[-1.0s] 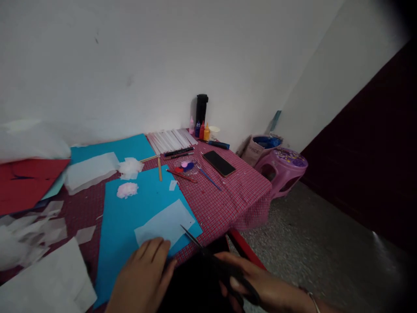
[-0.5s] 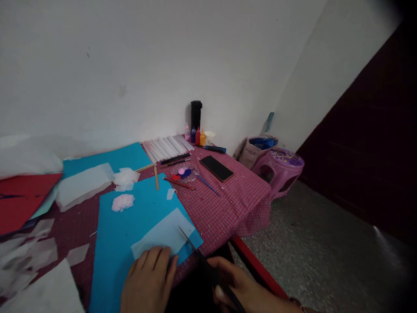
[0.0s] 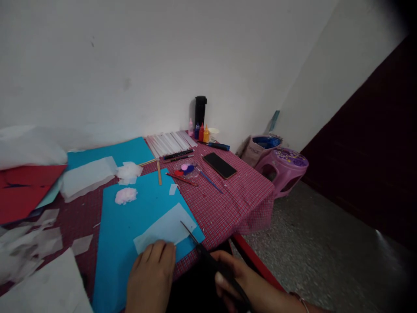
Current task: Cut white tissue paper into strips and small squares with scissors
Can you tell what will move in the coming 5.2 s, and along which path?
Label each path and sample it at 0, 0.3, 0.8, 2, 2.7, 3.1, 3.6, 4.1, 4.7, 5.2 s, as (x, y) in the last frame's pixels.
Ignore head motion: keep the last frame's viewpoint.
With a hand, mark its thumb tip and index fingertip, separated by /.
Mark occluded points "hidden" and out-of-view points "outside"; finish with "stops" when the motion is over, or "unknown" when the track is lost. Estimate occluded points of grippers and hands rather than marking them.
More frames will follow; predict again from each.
black-handled scissors: (211, 261) (211, 261) (211, 263) (206, 255) (219, 271) (213, 274) (209, 278) (206, 272) (198, 257) (199, 265)
white tissue paper sheet: (165, 230) (171, 237) (172, 247) (173, 247) (162, 240) (164, 246) (164, 247) (164, 247) (161, 245) (157, 258)
left hand: (164, 257)/(172, 248) (168, 270)/(176, 256) (174, 286)/(183, 271) (176, 281)/(186, 270) (170, 252)/(172, 253) (188, 274)/(183, 266) (182, 270)/(180, 272) (180, 267)/(179, 275) (144, 226)/(150, 221) (163, 236)/(165, 242)
right hand: (215, 276)/(207, 269) (220, 275)/(210, 277) (216, 282)/(208, 276) (209, 262)/(208, 265) (234, 287)/(220, 287) (222, 299)/(212, 288) (212, 303)/(209, 290) (212, 288)/(211, 290) (212, 266)/(196, 270) (215, 280)/(200, 277)

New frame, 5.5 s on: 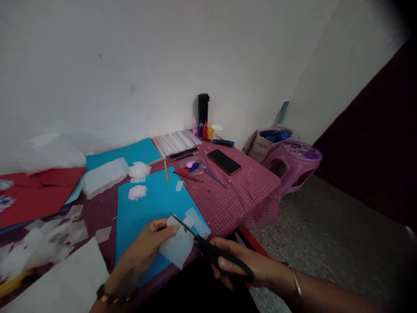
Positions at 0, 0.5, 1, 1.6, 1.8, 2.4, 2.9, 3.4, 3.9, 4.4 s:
black-handled scissors: (207, 249) (207, 248) (207, 250) (206, 243) (206, 241) (204, 261) (201, 260) (199, 261) (202, 265) (201, 257)
white tissue paper sheet: (176, 243) (178, 242) (172, 249) (175, 246) (165, 247) (150, 249) (154, 245) (156, 247) (159, 254) (171, 250)
left hand: (182, 226)/(182, 232) (185, 226)/(183, 231) (176, 221)/(171, 226) (178, 223)/(174, 228) (167, 221)/(159, 231) (149, 225)/(146, 233) (155, 221)/(150, 229) (156, 223)/(152, 230) (162, 252)/(161, 219) (167, 244)/(167, 218)
right hand: (220, 263)/(209, 261) (214, 270)/(211, 260) (220, 266)/(211, 265) (214, 253)/(207, 253) (221, 247)/(208, 254) (217, 277)/(207, 273) (210, 284)/(199, 271) (208, 280)/(201, 270) (209, 291)/(198, 274) (212, 263)/(200, 268)

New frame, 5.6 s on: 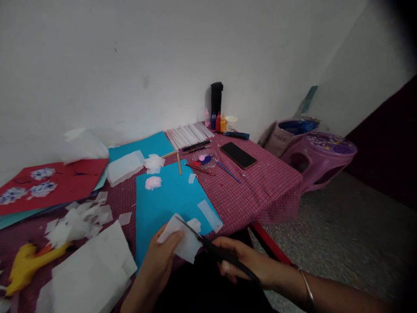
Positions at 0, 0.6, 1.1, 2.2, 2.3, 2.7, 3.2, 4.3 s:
black-handled scissors: (214, 250) (212, 252) (213, 251) (211, 241) (211, 239) (211, 249) (206, 248) (207, 252)
white tissue paper sheet: (180, 238) (181, 237) (184, 241) (176, 234) (173, 227) (163, 224) (166, 226) (172, 232)
left hand: (185, 229)/(184, 223) (180, 219)/(178, 223) (182, 220)/(180, 225) (168, 214)/(170, 218) (166, 214)/(170, 214) (166, 224)/(161, 208) (170, 224)/(165, 213) (177, 232)/(171, 212)
right hand: (222, 271)/(212, 260) (218, 273)/(211, 261) (222, 271)/(212, 261) (222, 248)/(210, 255) (222, 248)/(211, 253) (222, 265)/(209, 259) (211, 267)/(204, 254) (212, 273)/(206, 259)

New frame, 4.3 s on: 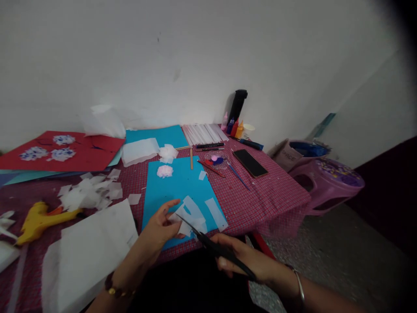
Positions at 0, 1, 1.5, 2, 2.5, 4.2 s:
black-handled scissors: (212, 246) (210, 247) (212, 230) (213, 223) (201, 221) (98, 208)
white tissue paper sheet: (180, 220) (183, 222) (164, 212) (161, 220) (141, 200) (76, 189)
left hand: (187, 221)/(180, 202) (189, 222)/(183, 202) (161, 209)/(156, 206) (157, 217)/(154, 218) (133, 207)/(129, 201) (64, 189)/(57, 188)
right hand: (218, 265)/(209, 253) (214, 266)/(208, 256) (225, 231)/(209, 243) (232, 224)/(210, 236) (216, 231)/(196, 230) (85, 216)/(105, 215)

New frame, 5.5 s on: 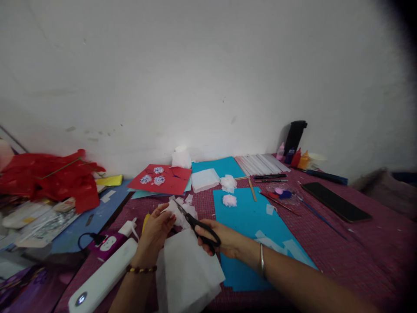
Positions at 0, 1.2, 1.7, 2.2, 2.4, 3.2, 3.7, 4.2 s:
black-handled scissors: (196, 226) (202, 218) (204, 215) (205, 223) (203, 224) (197, 225) stops
small white tissue piece: hidden (167, 212) (185, 206) (169, 203) (172, 205) (174, 210) stops
left hand: (172, 212)/(167, 205) (170, 213)/(168, 204) (186, 204)/(188, 204) (174, 208)/(173, 207) (175, 209)/(174, 207) (179, 211)/(175, 216) (172, 211)/(168, 212) (175, 207)/(171, 209)
right hand: (195, 226)/(198, 232) (204, 211)/(202, 226) (211, 208)/(203, 221) (210, 222)/(205, 233) (207, 226)/(204, 233) (198, 227)/(199, 233) stops

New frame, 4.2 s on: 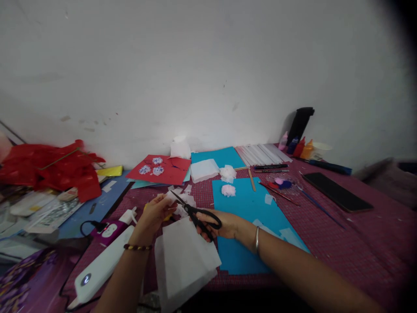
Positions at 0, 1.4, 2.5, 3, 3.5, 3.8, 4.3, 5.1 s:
black-handled scissors: (195, 214) (196, 210) (315, 206) (355, 221) (358, 220) (336, 236) (262, 250) (330, 245)
narrow white tissue strip: hidden hidden (255, 228) (255, 228) (263, 221) (237, 207) (205, 219) (229, 198)
left hand: (173, 197)/(169, 199) (180, 201)/(176, 189) (199, 202)/(195, 205) (235, 213)/(235, 207) (270, 217)/(268, 217) (247, 211)/(238, 217) (207, 229)/(203, 217) (236, 201)/(231, 204)
right hand: (198, 214)/(197, 222) (204, 203)/(194, 218) (330, 214)/(303, 213) (374, 231)/(333, 222) (381, 237)/(340, 225) (364, 254)/(313, 225) (274, 268)/(249, 246) (365, 271)/(311, 242)

